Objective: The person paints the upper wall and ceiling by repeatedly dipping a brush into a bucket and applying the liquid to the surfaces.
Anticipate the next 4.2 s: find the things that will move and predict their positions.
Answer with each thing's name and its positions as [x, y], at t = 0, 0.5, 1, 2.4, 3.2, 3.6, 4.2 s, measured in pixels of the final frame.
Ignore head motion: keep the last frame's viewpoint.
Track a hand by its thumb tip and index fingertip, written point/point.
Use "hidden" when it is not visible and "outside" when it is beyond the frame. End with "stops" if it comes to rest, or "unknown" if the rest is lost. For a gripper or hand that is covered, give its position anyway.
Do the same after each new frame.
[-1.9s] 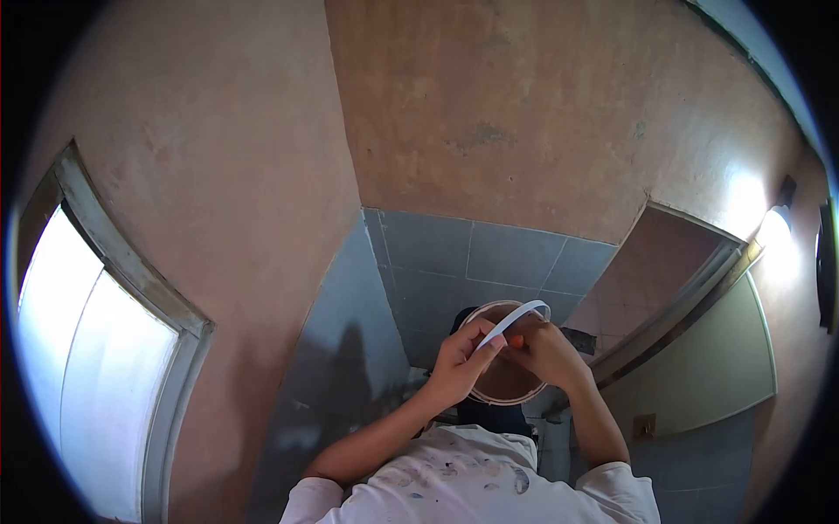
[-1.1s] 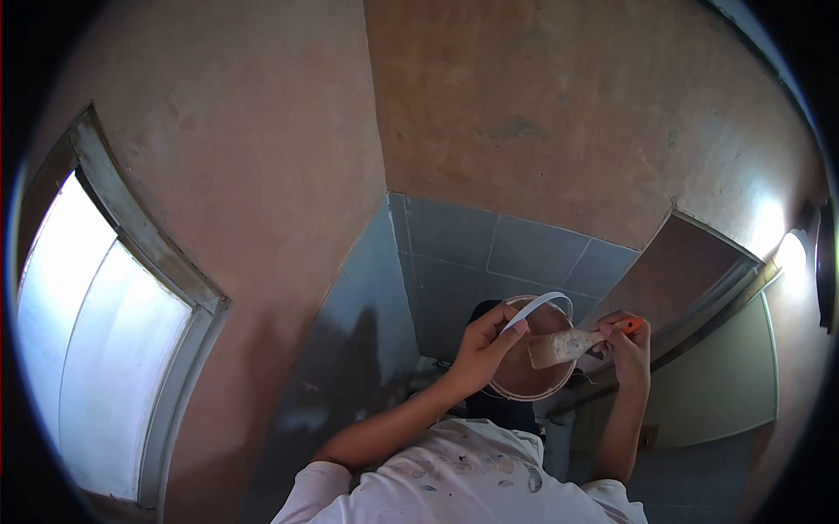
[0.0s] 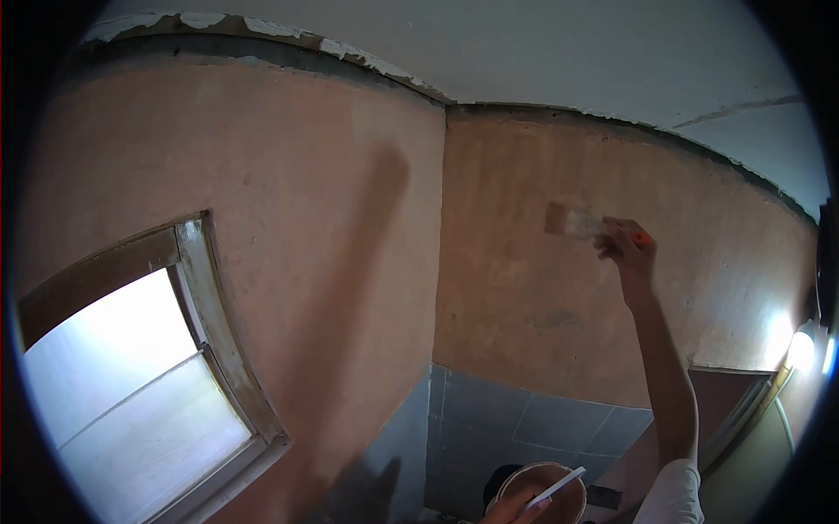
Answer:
paint bucket with white handle: [543, 499] [527, 485] [516, 473] [506, 471] [501, 464] stops
paintbrush with orange-tipped handle: [586, 224] [480, 127] [467, 120] [499, 114] [451, 138] stops
left hand: [543, 502]/[548, 499] [529, 492]/[531, 475] [515, 482]/[516, 466] [509, 490]/[511, 475] [512, 475]/[521, 466] [505, 475]/[512, 476] [497, 476]/[501, 467]
right hand: [614, 223]/[606, 223] [483, 122]/[482, 125] [466, 115]/[468, 118] [504, 112]/[506, 109] [448, 147]/[450, 142] [455, 145]/[457, 148] [445, 149]/[449, 149]

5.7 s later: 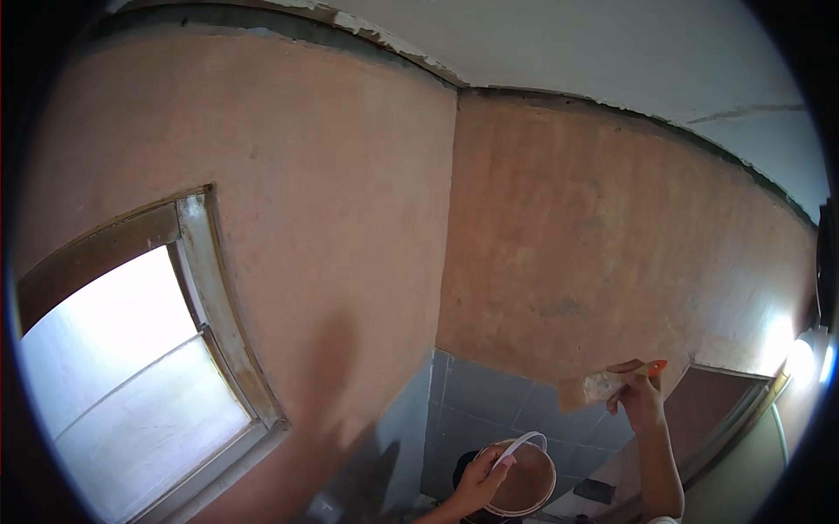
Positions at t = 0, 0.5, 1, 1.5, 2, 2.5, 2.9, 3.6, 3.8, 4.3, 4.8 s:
paint bucket with white handle: [518, 479] [554, 496] [580, 506] [581, 505] [584, 501] [583, 504] [593, 514] outside outside [594, 517] [567, 493]
paintbrush with orange-tipped handle: [604, 384] [602, 482] [572, 501] [593, 498] [615, 508] [614, 508] outside outside outside outside [650, 455]
left hand: [506, 459]/[510, 459] [533, 466]/[537, 474] [568, 477]/[568, 486] [565, 475]/[566, 483] [564, 467]/[563, 477] [563, 461]/[561, 472] [580, 467]/[576, 479] [619, 493]/[604, 507] [612, 491]/[601, 503] [579, 478]/[571, 491] [538, 459]/[540, 470]
right hand: [629, 376]/[616, 372] [619, 480]/[617, 469] [574, 509]/[577, 504] [602, 504]/[602, 496] [642, 506]/[637, 502] [635, 508]/[630, 503] outside outside outside outside [684, 453]/[669, 447]

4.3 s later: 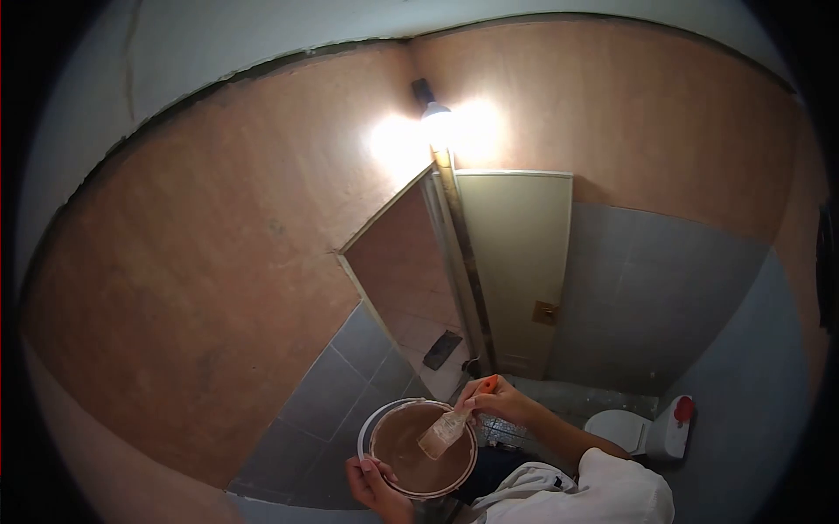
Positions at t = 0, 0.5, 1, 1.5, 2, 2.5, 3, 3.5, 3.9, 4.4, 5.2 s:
paint bucket with white handle: [423, 449] [383, 465] [360, 478] [345, 480] [339, 483] [324, 484] [332, 476] [339, 473] [343, 471] [356, 463] [343, 480]
paintbrush with orange-tipped handle: [454, 421] [385, 360] [136, 370] [39, 308] [41, 285] [35, 306] [38, 294] [71, 228] [50, 281] [51, 269] [56, 274]
left hand: [362, 461]/[377, 469] [332, 482]/[347, 482] [325, 497]/[335, 494] [320, 502]/[334, 499] [316, 504]/[331, 504] [307, 504]/[320, 500] [317, 498]/[332, 497] [320, 493]/[332, 492] [320, 498]/[332, 493] [332, 491]/[341, 489] [315, 500]/[329, 498]
right hand: [470, 399]/[461, 405] [407, 320]/[387, 338] [139, 340]/[135, 348] [36, 309]/[35, 303] [37, 286]/[38, 279] unknown

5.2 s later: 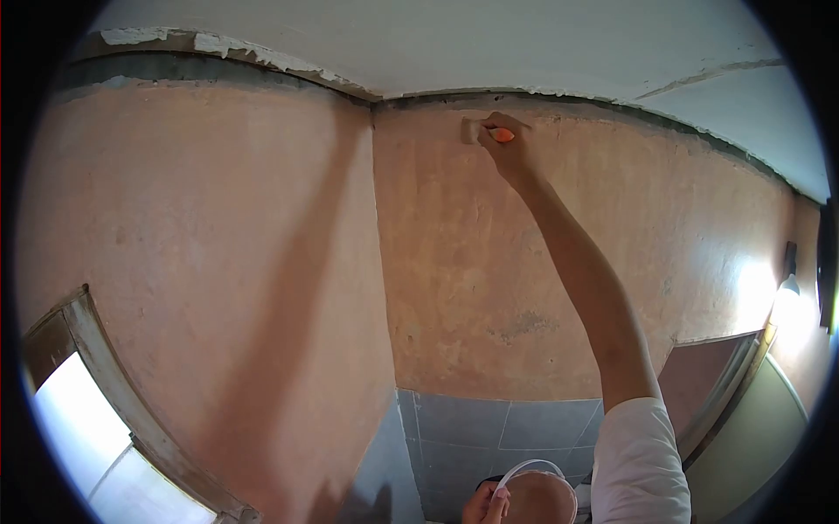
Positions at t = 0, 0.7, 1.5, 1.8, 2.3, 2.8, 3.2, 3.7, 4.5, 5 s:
paint bucket with white handle: [536, 500] [529, 499] [531, 502] [541, 510] [576, 523] [588, 520] [597, 520] [594, 519] outside [553, 515]
paintbrush with orange-tipped handle: [485, 131] [524, 133] [582, 136] [695, 208] [716, 384] [646, 505] [590, 511] [611, 507] [639, 411] [446, 290]
left hand: [497, 490]/[504, 498] [490, 487]/[497, 497] [492, 490]/[497, 499] [504, 494]/[509, 503] [559, 501]/[562, 503] [577, 495]/[577, 502] [581, 494]/[581, 502] [576, 494]/[576, 502] [558, 499]/[561, 502] [531, 499]/[536, 505]
right hand: [482, 130]/[485, 129] [520, 128]/[525, 127] [586, 126]/[586, 133] [714, 207]/[705, 203] [738, 367]/[732, 362] [662, 496]/[655, 493] [590, 518]/[590, 511] [621, 503]/[616, 498] [664, 389]/[646, 391] [444, 296]/[436, 280]

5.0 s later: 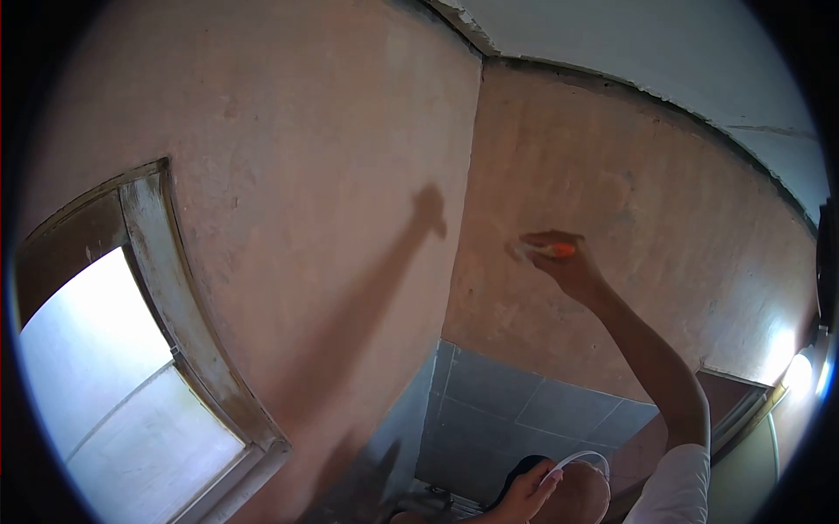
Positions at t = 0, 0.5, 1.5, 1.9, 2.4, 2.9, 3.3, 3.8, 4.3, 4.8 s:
paint bucket with white handle: [570, 495] [565, 486] [558, 486] [554, 484] [549, 479] [551, 480] [535, 481] stops
paintbrush with orange-tipped handle: [536, 250] [473, 216] [468, 219] [445, 329] [452, 316] [468, 270] [439, 348] [442, 342] [450, 341] [454, 336]
left hand: [556, 475]/[557, 481] [548, 470]/[549, 473] [541, 467]/[545, 470] [548, 467]/[550, 468] [537, 465]/[542, 465] [537, 466]/[541, 466] [532, 466]/[535, 463] [527, 463]/[532, 462] [522, 464]/[527, 462] [519, 463]/[523, 463]
right hand: [533, 255]/[528, 239] [474, 223]/[469, 215] [465, 224]/[469, 218] [445, 336]/[447, 328] [454, 320]/[451, 314] [473, 275]/[466, 264] [443, 352]/[438, 347] [444, 348]/[441, 344] [453, 347]/[448, 339] [455, 341]/[454, 334]

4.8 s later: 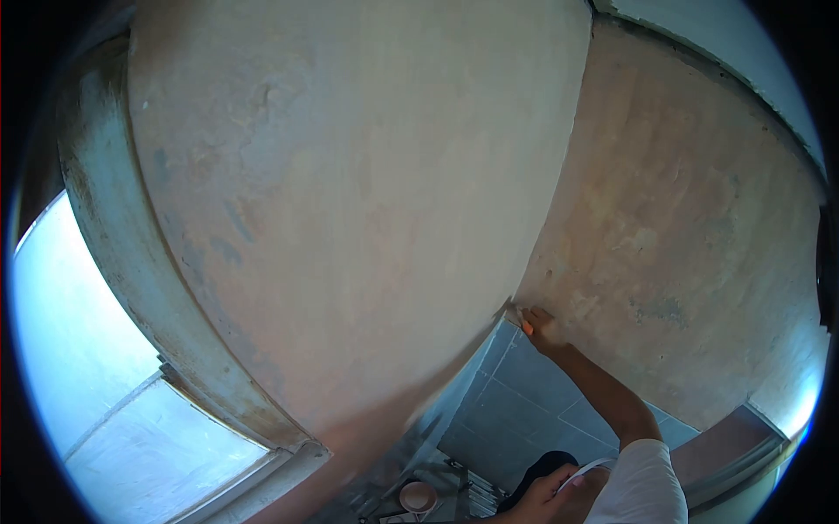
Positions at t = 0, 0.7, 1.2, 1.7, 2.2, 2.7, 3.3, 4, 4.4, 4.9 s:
paint bucket with white handle: [582, 496] [599, 521] outside outside outside outside outside outside outside outside
paintbrush with orange-tipped handle: [522, 320] [698, 358] outside outside outside outside outside outside outside [742, 400]
left hand: [574, 483]/[576, 480] [602, 487]/[604, 485] [625, 502]/[624, 490] [629, 518]/[633, 503] [628, 512]/[628, 494] [625, 516]/[624, 495] outside/[635, 513] [635, 523]/[638, 512] [632, 523]/[639, 510] [616, 514]/[624, 500]
right hand: [522, 326]/[522, 317] [699, 357]/[697, 354] outside outside outside outside outside unknown

